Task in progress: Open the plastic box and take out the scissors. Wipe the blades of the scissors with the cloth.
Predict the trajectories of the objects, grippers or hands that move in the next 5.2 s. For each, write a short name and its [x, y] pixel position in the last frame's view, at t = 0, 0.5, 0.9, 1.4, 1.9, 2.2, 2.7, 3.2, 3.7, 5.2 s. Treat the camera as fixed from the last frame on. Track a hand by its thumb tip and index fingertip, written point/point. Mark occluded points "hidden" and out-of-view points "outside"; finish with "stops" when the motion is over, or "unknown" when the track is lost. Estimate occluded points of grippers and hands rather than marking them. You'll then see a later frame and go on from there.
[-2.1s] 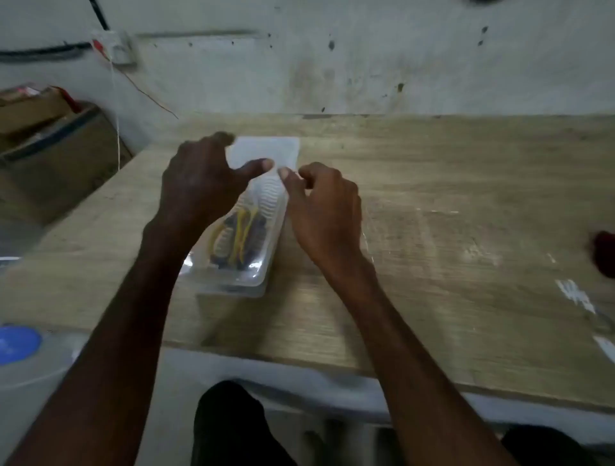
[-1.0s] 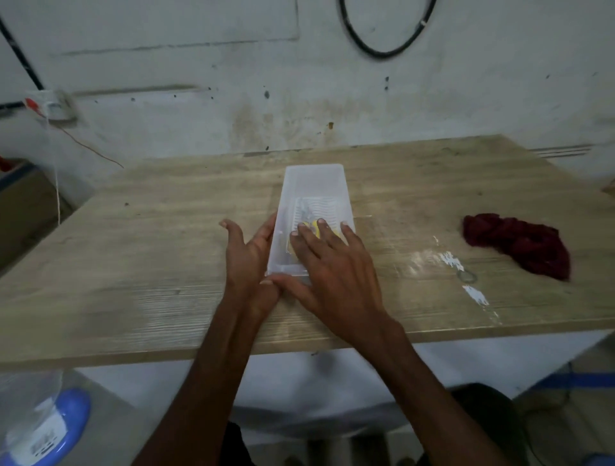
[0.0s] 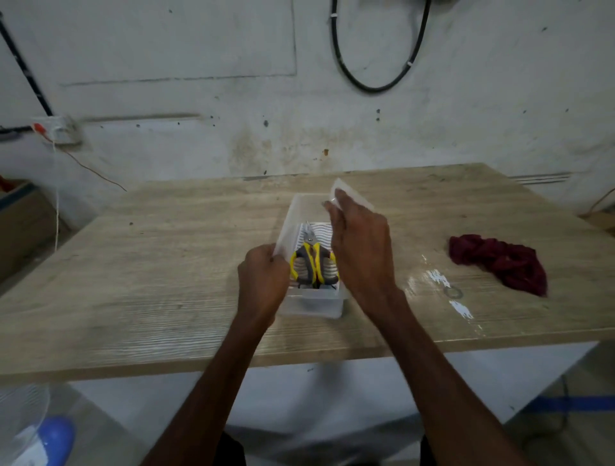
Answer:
clear plastic box: [315, 255] [301, 237] [304, 248] [302, 248] [303, 248] [295, 248] stops
clear plastic lid: [354, 207] [312, 271] [307, 265] stops
yellow-handled scissors: [312, 258] [312, 258] [312, 258] [293, 248] [305, 246] [368, 211] [471, 218] [458, 223] [462, 234] [449, 239]
dark red cloth: [501, 260] [501, 260] [501, 260] [501, 260] [501, 260] [501, 260] [501, 260] [501, 260] [451, 256] [520, 274]
left hand: [282, 254]/[295, 251] [274, 240]/[278, 243] [269, 249]/[274, 242] [270, 248]/[271, 251] [271, 250]/[269, 252] [349, 181]/[343, 208] [455, 208]/[449, 232] [436, 224]/[437, 239] [452, 232]/[438, 241] [451, 237]/[437, 238]
right hand: [332, 201]/[338, 188] [351, 271]/[347, 272] [318, 235]/[317, 255] [299, 233]/[311, 227] [305, 217]/[315, 211] [385, 197]/[371, 206] [475, 228]/[461, 245] [468, 236]/[462, 254] [486, 229]/[483, 241] [443, 224]/[441, 225]

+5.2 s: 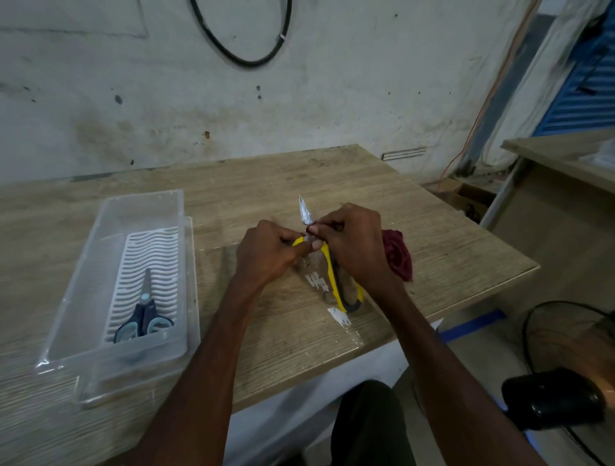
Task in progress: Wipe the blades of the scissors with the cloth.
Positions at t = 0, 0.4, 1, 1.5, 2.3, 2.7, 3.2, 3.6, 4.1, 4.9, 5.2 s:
dark red cloth: [394, 253] [392, 254] [342, 240] [394, 251] [396, 253] [397, 251] [400, 253] [399, 253] [395, 253] [396, 253] [345, 230]
left hand: [323, 235]/[312, 237] [321, 233]/[307, 232] [320, 227]/[304, 224] [317, 234]/[306, 225] [314, 237]/[307, 230] [323, 234]/[309, 234] [327, 231]/[312, 226] [329, 229]/[311, 228] [326, 227]/[305, 225] stops
right hand: [314, 222]/[312, 223] [318, 228]/[319, 232] [340, 219]/[347, 233] [309, 228]/[315, 228] [315, 232]/[319, 239] [322, 231]/[325, 237] [323, 227]/[324, 235] [324, 226]/[326, 232] [322, 229]/[326, 240] [325, 219]/[328, 227] [350, 202]/[354, 206]

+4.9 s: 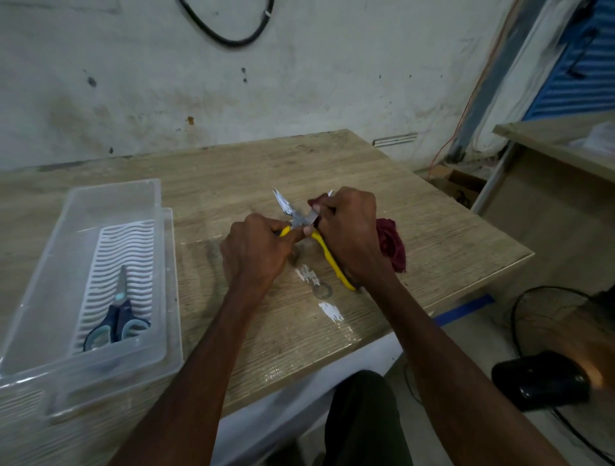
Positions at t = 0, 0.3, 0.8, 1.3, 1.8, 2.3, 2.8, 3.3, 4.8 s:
dark red cloth: [388, 243] [335, 219] [389, 240] [389, 238] [390, 238] [386, 238] [388, 238] stops
right hand: [314, 208]/[317, 217] [340, 190]/[345, 194] [308, 214]/[307, 213] [303, 213]/[306, 212] [305, 209]/[314, 207] [309, 215]/[311, 217] [309, 207]/[317, 210] [310, 202]/[313, 206] [314, 202]/[321, 209]

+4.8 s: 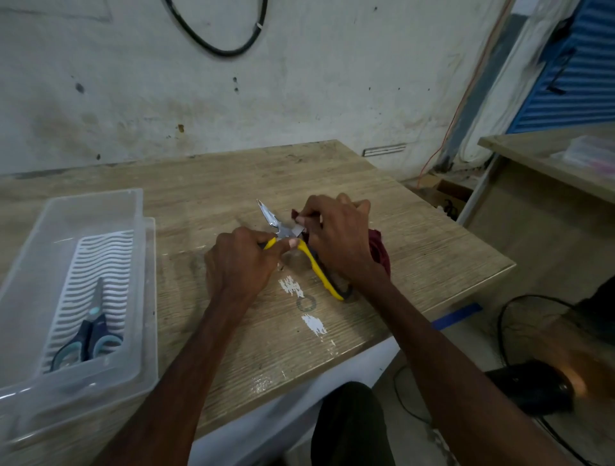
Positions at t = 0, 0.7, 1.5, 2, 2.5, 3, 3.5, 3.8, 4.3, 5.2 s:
dark red cloth: [377, 250] [373, 253] [331, 232] [376, 249] [376, 247] [377, 250] [335, 232] [331, 241] [375, 245] [374, 249]
right hand: [299, 214]/[306, 221] [300, 217]/[304, 217] [330, 191]/[326, 201] [303, 216]/[307, 220] [311, 202]/[313, 208] [307, 209]/[309, 213] [333, 191]/[330, 214] [313, 219]/[317, 216] [299, 210]/[305, 202] [305, 212]/[310, 223]

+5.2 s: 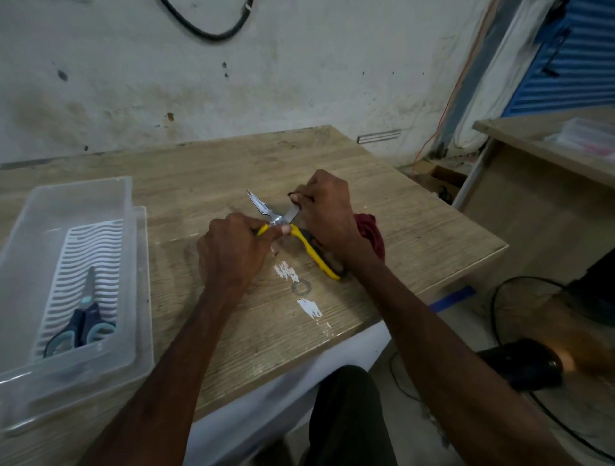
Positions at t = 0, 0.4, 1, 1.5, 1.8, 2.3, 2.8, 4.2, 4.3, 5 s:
dark red cloth: [368, 233] [367, 237] [370, 232] [372, 231] [329, 221] [369, 229] [368, 236] [370, 229] [368, 235] [368, 235]
left hand: [292, 217]/[273, 220] [292, 217]/[272, 217] [294, 218]/[273, 217] [295, 220]/[274, 219] [289, 220]/[270, 219] [294, 221]/[276, 236] [293, 226]/[277, 233] [297, 226]/[275, 222] stops
right hand: [298, 197]/[304, 207] [291, 212]/[299, 218] [309, 194]/[312, 204] [305, 201]/[315, 213] [332, 180]/[326, 188] [290, 224]/[281, 213] [297, 225]/[303, 230] [303, 201]/[304, 208] [295, 212]/[300, 220] [300, 208]/[298, 212]

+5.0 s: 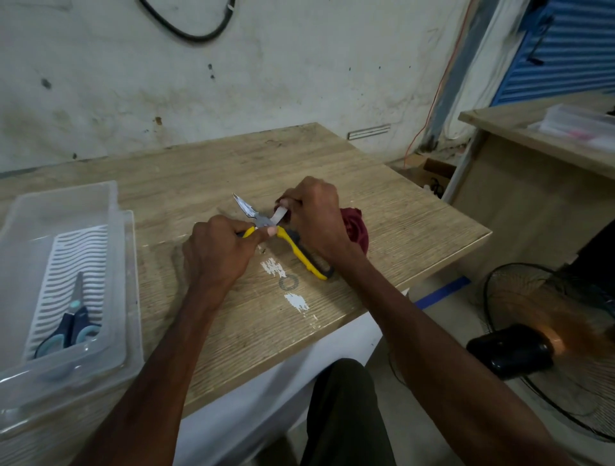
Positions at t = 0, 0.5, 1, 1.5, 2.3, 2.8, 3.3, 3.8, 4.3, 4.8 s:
dark red cloth: [354, 228] [355, 224] [314, 214] [353, 226] [352, 224] [309, 207] [350, 227] [356, 218] [325, 221] [328, 227]
left hand: [278, 220]/[258, 217] [280, 222]/[260, 223] [278, 220]/[257, 218] [278, 223]/[257, 224] [277, 224]/[257, 225] [280, 223]/[258, 227] [277, 222]/[257, 225] [280, 223]/[261, 230] [278, 224]/[257, 226] [274, 228]/[254, 227]
right hand: [285, 205]/[284, 209] [294, 196]/[293, 204] [314, 180]/[307, 178] [289, 206]/[281, 201] [286, 197]/[281, 203] [319, 178]/[309, 177] [277, 219]/[279, 227] [297, 190]/[293, 198] [325, 174]/[318, 174] [321, 184]/[312, 193]

